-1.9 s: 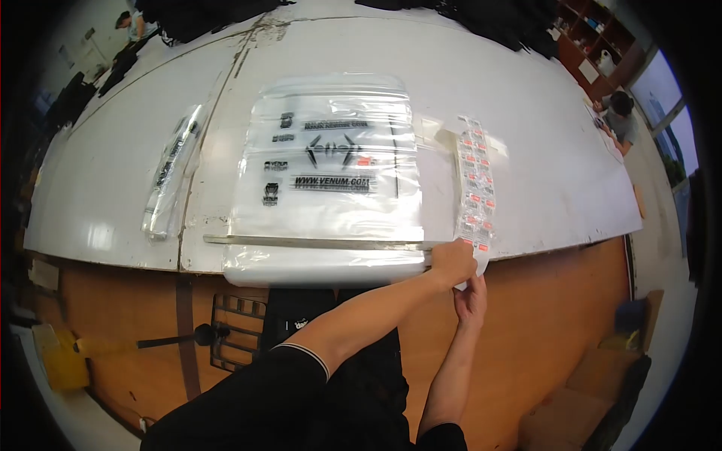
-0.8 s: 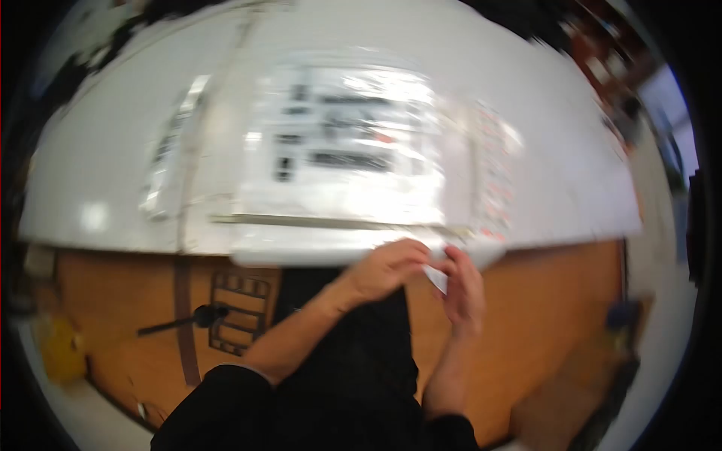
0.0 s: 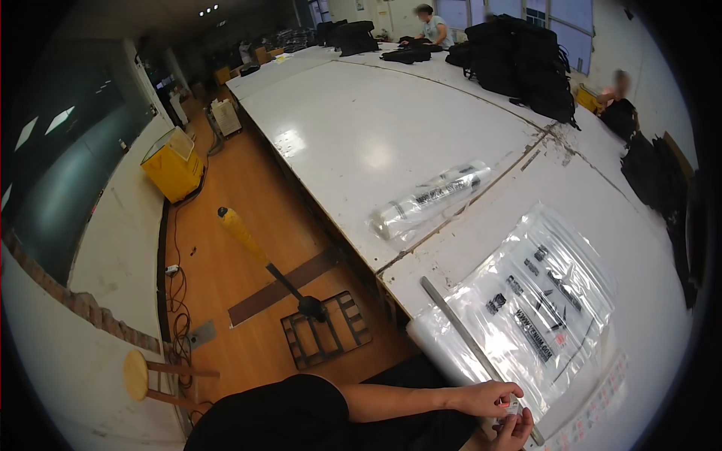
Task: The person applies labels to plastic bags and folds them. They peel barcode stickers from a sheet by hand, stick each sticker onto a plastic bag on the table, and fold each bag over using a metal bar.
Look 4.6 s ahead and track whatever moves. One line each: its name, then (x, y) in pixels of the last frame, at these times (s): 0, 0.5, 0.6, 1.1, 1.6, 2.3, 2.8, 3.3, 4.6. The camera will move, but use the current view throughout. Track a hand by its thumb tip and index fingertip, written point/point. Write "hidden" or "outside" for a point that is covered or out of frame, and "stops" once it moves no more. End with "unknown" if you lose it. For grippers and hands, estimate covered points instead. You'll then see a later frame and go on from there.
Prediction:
red and white barcode sticker: (513, 408) (497, 416) (498, 413) (532, 346) (560, 331) (561, 341) stops
left hand: (506, 413)/(519, 396) (500, 410)/(510, 403) (499, 409)/(510, 401) (531, 356)/(541, 341) (557, 340)/(569, 324) (560, 348)/(573, 339) (557, 348)/(570, 340) (554, 346)/(568, 339) (545, 377)/(561, 354)
right hand: (511, 418)/(522, 409) (500, 426)/(514, 422) (505, 429)/(517, 424) (501, 443)/(514, 440) (493, 447)/(506, 444) (493, 440)/(506, 437) (492, 440)/(505, 436) (491, 440)/(504, 436) (501, 426)/(511, 420)

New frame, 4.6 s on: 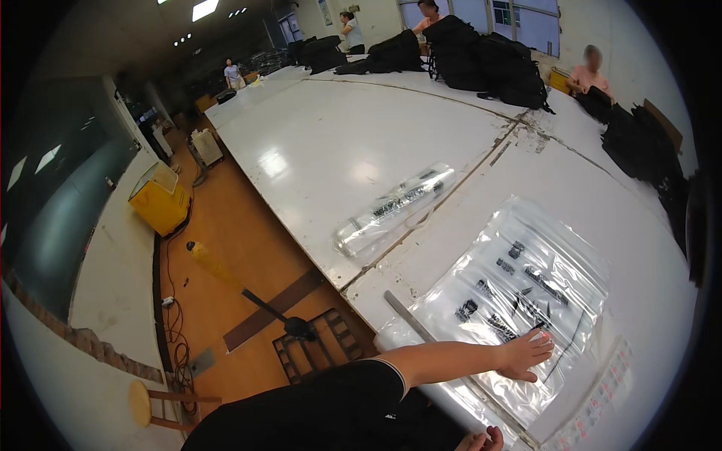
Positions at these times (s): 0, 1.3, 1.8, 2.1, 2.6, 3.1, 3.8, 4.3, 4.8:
clear printed plastic bag: (517, 310) (508, 321) (506, 326) (508, 326) (523, 314) (517, 320) (505, 341) (485, 358) (479, 374)
left hand: (531, 381)/(548, 354) (523, 237)/(516, 235) (523, 210)/(514, 203) (525, 210)/(521, 210) (536, 205)/(537, 192) (511, 279)/(522, 260) (454, 341)/(462, 339) (416, 373)/(421, 378) (398, 363)/(414, 362)
right hand: (482, 437)/(493, 430) (529, 422)/(531, 420) (529, 424)/(532, 422) (529, 423)/(531, 421) (532, 420)/(534, 419) (534, 421)/(538, 418) (543, 423)/(556, 418) (542, 365)/(540, 343) outside/(515, 444)

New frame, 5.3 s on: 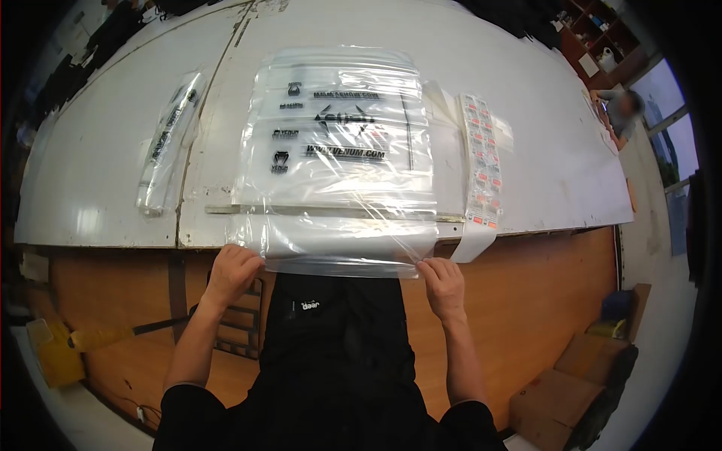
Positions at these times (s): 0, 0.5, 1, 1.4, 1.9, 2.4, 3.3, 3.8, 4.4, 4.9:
long metal bar: (336, 212) (335, 212) (333, 216) (339, 284) (332, 186) (339, 199) (350, 199) stops
red and white barcode sticker: hidden hidden hidden hidden hidden hidden (497, 225) (495, 210) (494, 209) (488, 193)
left hand: (257, 266)/(260, 262) (227, 211)/(227, 195) (228, 219)/(228, 204) (223, 286)/(224, 282) (227, 186)/(228, 181) (225, 193)/(226, 184) (490, 228)/(493, 223) (496, 226)/(490, 224) (495, 212)/(489, 215) (481, 186)/(476, 190)
right hand: (427, 272)/(423, 264) (455, 220)/(448, 206) (446, 215)/(442, 212) (461, 275)/(463, 272) (439, 191)/(437, 190) (454, 209)/(452, 196) (493, 241)/(491, 234) (494, 233)/(487, 227) (494, 236)/(491, 226) (501, 241)/(502, 232)

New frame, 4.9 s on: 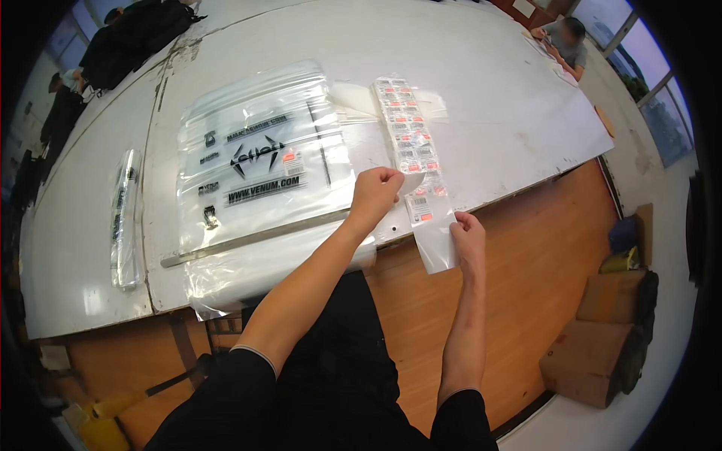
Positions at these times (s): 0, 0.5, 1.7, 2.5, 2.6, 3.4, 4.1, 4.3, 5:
red and white barcode sticker: (411, 183) (361, 247) (285, 214) (296, 164) stops
left hand: (399, 178)/(399, 183) (339, 253)/(343, 243) (274, 221)/(272, 208) (295, 167)/(297, 151) (295, 168)/(298, 151) (295, 169)/(294, 148) (294, 175)/(297, 157) (226, 126)/(220, 118) (208, 133)/(201, 131)
right hand: (454, 224)/(455, 214) (448, 209)/(461, 196) (311, 227)/(315, 211) unknown

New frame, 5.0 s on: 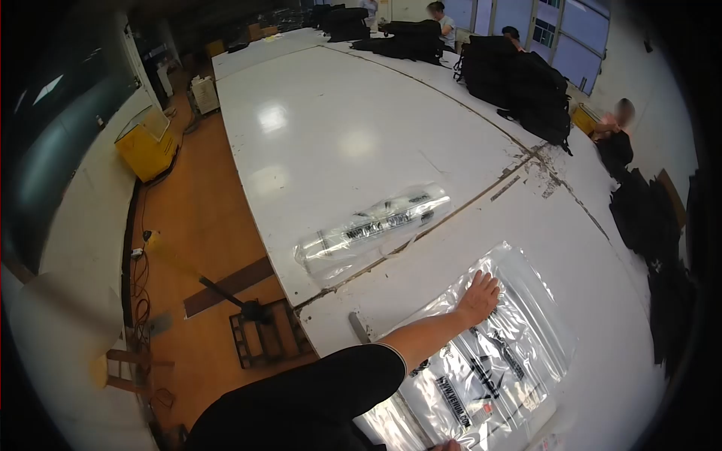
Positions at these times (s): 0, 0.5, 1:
left hand: (495, 301)/(495, 290) (515, 269)/(511, 265) (514, 278)/(513, 275)

